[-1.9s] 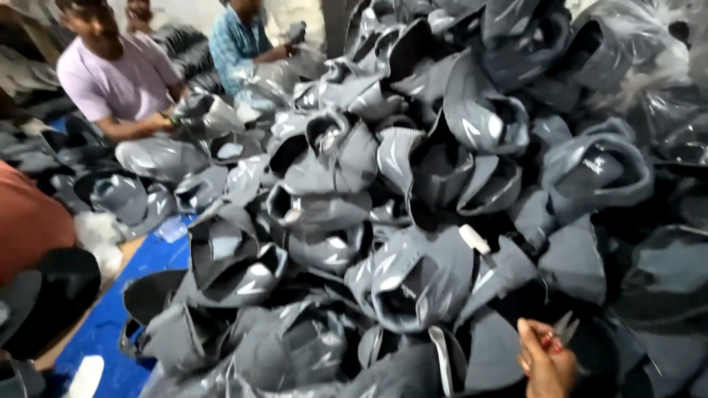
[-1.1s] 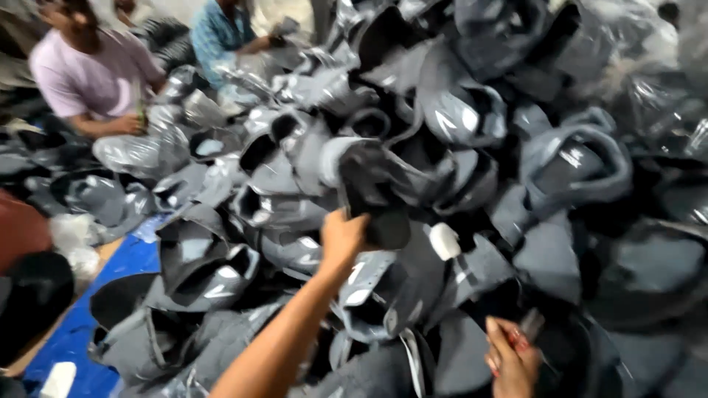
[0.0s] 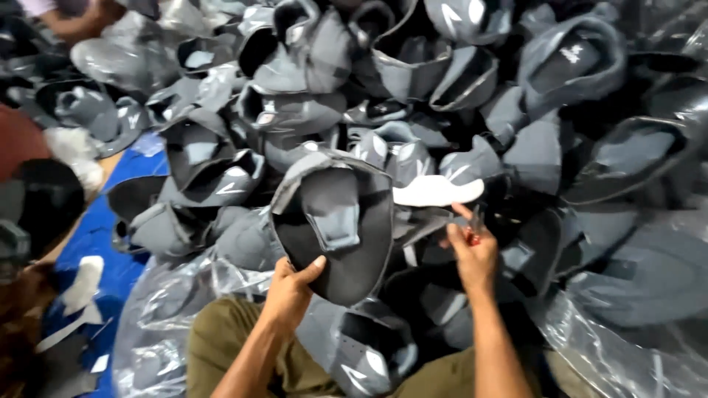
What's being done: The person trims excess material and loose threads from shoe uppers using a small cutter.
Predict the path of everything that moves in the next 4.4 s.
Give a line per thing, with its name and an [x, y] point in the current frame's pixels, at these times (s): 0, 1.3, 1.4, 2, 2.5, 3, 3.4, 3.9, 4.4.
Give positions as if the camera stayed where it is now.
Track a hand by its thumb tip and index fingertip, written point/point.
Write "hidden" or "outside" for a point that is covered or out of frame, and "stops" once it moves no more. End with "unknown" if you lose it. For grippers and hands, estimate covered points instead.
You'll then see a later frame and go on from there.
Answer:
small red-handled thread snips: [475, 227] hidden hidden [471, 297] [467, 292] [468, 299] [457, 299] [441, 301] [423, 302]
grey HRX shoe upper with black lining: [332, 227] [414, 250] [415, 252] [399, 285] [393, 279] [399, 279] [398, 279] [390, 281] [384, 279]
left hand: [322, 259]/[327, 247] [378, 283]/[380, 270] [381, 281]/[383, 268] [358, 266]/[370, 263] [364, 276]/[356, 265] [402, 301]/[400, 291] [400, 296]/[394, 293] [390, 308]/[392, 303] [386, 293]/[382, 292]

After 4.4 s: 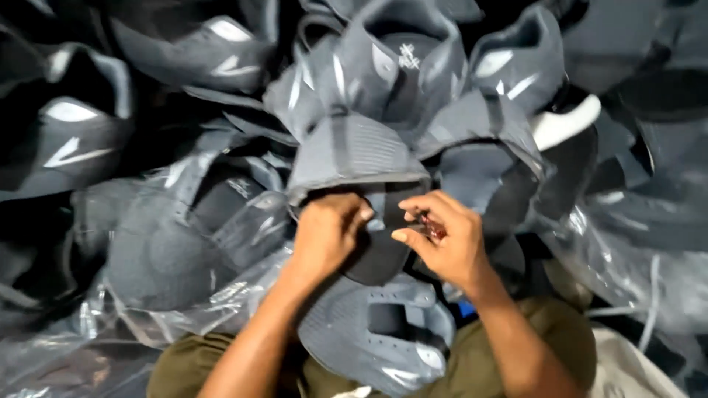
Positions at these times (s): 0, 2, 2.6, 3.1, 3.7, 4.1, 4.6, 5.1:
small red-handled thread snips: [427, 226] [399, 245] [409, 241] [407, 241] [407, 233] [407, 235] [401, 237] [432, 244]
grey HRX shoe upper with black lining: [360, 193] [336, 203] [358, 202] [345, 197] [353, 196] [379, 204] [380, 204] [378, 199]
left hand: [369, 215]/[361, 212] [338, 221]/[331, 218] [352, 222]/[347, 224] [332, 215]/[327, 217] [337, 211]/[336, 211] [360, 213]/[361, 215] stops
right hand: [397, 233]/[407, 212] [391, 263]/[402, 240] [398, 252]/[413, 235] [398, 257]/[412, 237] [396, 252]/[411, 234] [400, 252]/[415, 233] [392, 248]/[406, 238] [425, 260]/[438, 242]

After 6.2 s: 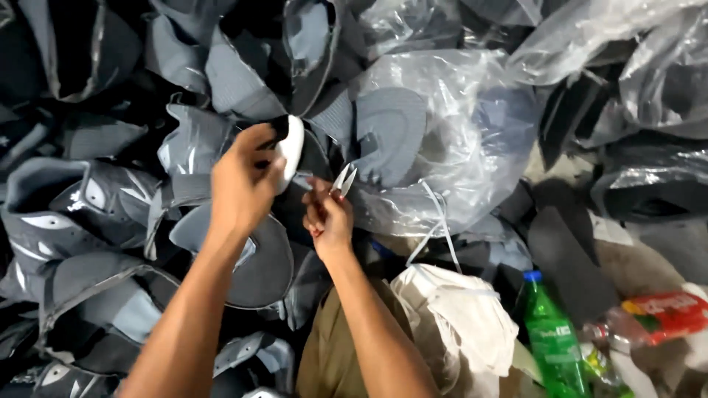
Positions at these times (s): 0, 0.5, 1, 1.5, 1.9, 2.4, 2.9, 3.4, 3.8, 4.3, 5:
small red-handled thread snips: [338, 188] [303, 196] [335, 192] [436, 229] [461, 241] [431, 248] [417, 249] [449, 249] [432, 241] [413, 232] [418, 240]
grey HRX shoe upper with black lining: [116, 315] [133, 304] [216, 273] [353, 224] [382, 228] [387, 229] [394, 230] [393, 232] [394, 236] stops
left hand: [278, 164]/[268, 140] [128, 355]/[108, 358] unknown
right hand: [319, 186]/[308, 185] [281, 200]/[278, 203] [314, 197]/[308, 199] [417, 239]/[410, 222] [441, 250]/[440, 234] [422, 259]/[434, 238] [413, 258]/[420, 241] [431, 261]/[433, 232] [383, 235]/[387, 231] [387, 239]/[389, 225] [390, 244]/[390, 236]

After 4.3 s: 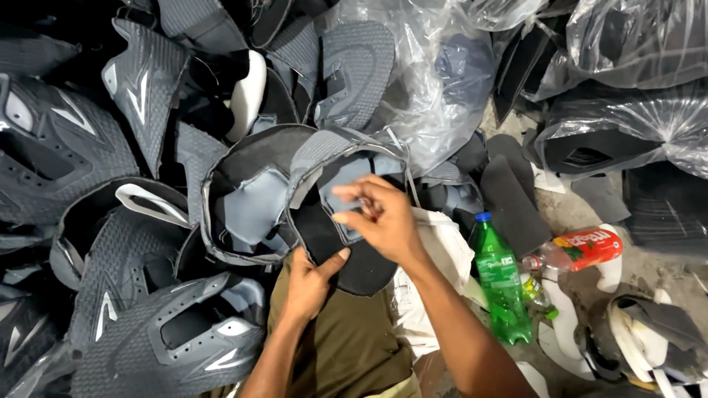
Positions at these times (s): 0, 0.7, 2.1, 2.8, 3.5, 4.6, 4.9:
small red-handled thread snips: [368, 206] [374, 214] [401, 194] [437, 199] [414, 202] [427, 221] [423, 227]
grey HRX shoe upper with black lining: [348, 210] [350, 212] [346, 213] [344, 214] [339, 213] [356, 251] [359, 256]
grey shoe upper with black lining: [252, 199] [252, 199] [252, 199] [252, 199] [252, 199] [226, 210] [224, 215]
left hand: [346, 255]/[344, 237] [350, 255]/[349, 240] [347, 255]/[344, 238] [345, 255]/[343, 237] [342, 255]/[339, 236] [313, 236]/[293, 200] [305, 240]/[285, 207]
right hand: [341, 213]/[343, 199] [345, 219]/[345, 210] [371, 189]/[373, 182] [411, 200]/[414, 205] [399, 214]/[404, 198] [403, 222]/[397, 223] [395, 236]/[392, 227]

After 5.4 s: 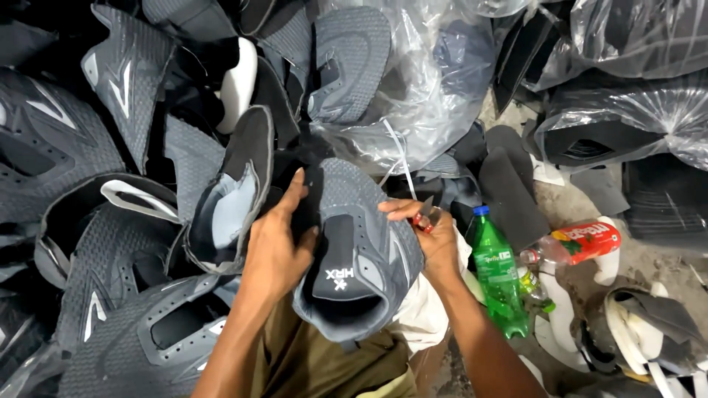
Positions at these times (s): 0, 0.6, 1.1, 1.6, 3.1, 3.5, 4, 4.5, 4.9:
small red-handled thread snips: [424, 218] [417, 214] [430, 250] [447, 237] [443, 249] [446, 249] [419, 254] [418, 265] [416, 241]
grey HRX shoe upper with black lining: [356, 250] [356, 257] [352, 253] [353, 252] [335, 253] [335, 256] [330, 253] [335, 251] [337, 251]
grey shoe upper with black lining: [230, 193] [248, 191] [245, 186] [239, 186] [218, 218] stops
left hand: [313, 231]/[296, 168] [353, 238]/[317, 168] [351, 241]/[306, 167] [341, 234]/[305, 183] [411, 251]/[415, 238] [405, 245]/[404, 236] [405, 243]/[405, 234] [399, 238]/[400, 228] [406, 231]/[404, 224]
right hand: [396, 224]/[394, 220] [394, 222]/[389, 213] [410, 270]/[405, 244] [424, 237]/[422, 246] [420, 229]/[427, 232] [426, 262]/[440, 239] [405, 267]/[420, 245] [408, 279]/[426, 261] [409, 252]/[421, 238]

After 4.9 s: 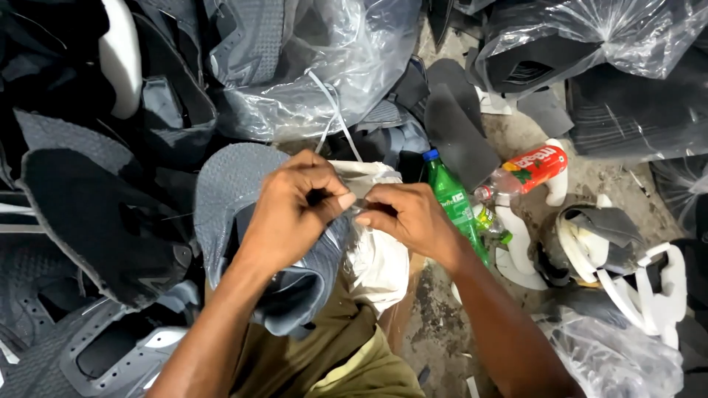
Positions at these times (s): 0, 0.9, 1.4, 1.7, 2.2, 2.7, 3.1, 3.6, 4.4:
small red-handled thread snips: [365, 207] [380, 197] [380, 193] [385, 194] [388, 197] [351, 166] [314, 187] [308, 188] [325, 188]
grey HRX shoe upper with black lining: [271, 238] [284, 222] [283, 229] [297, 223] [306, 214] [298, 223] [291, 223] [296, 231] [299, 238]
grey shoe upper with black lining: [105, 227] [105, 227] [106, 226] [124, 200] [149, 182] [141, 181] [141, 181] [122, 196] [109, 224]
left hand: [346, 201]/[343, 194] [146, 201]/[149, 199] [218, 270]/[212, 253] [247, 233]/[233, 216] [266, 181]/[268, 166] [259, 182]/[268, 181] [257, 186]/[267, 186] [241, 190]/[251, 190] [269, 208]/[248, 197]
right hand: [358, 221]/[370, 203] [359, 210]/[355, 193] [362, 211]/[352, 196] [370, 210]/[363, 190] [369, 213]/[363, 194] [347, 187]/[342, 147] [307, 203]/[313, 170] [301, 203]/[313, 182] [308, 203]/[318, 180]

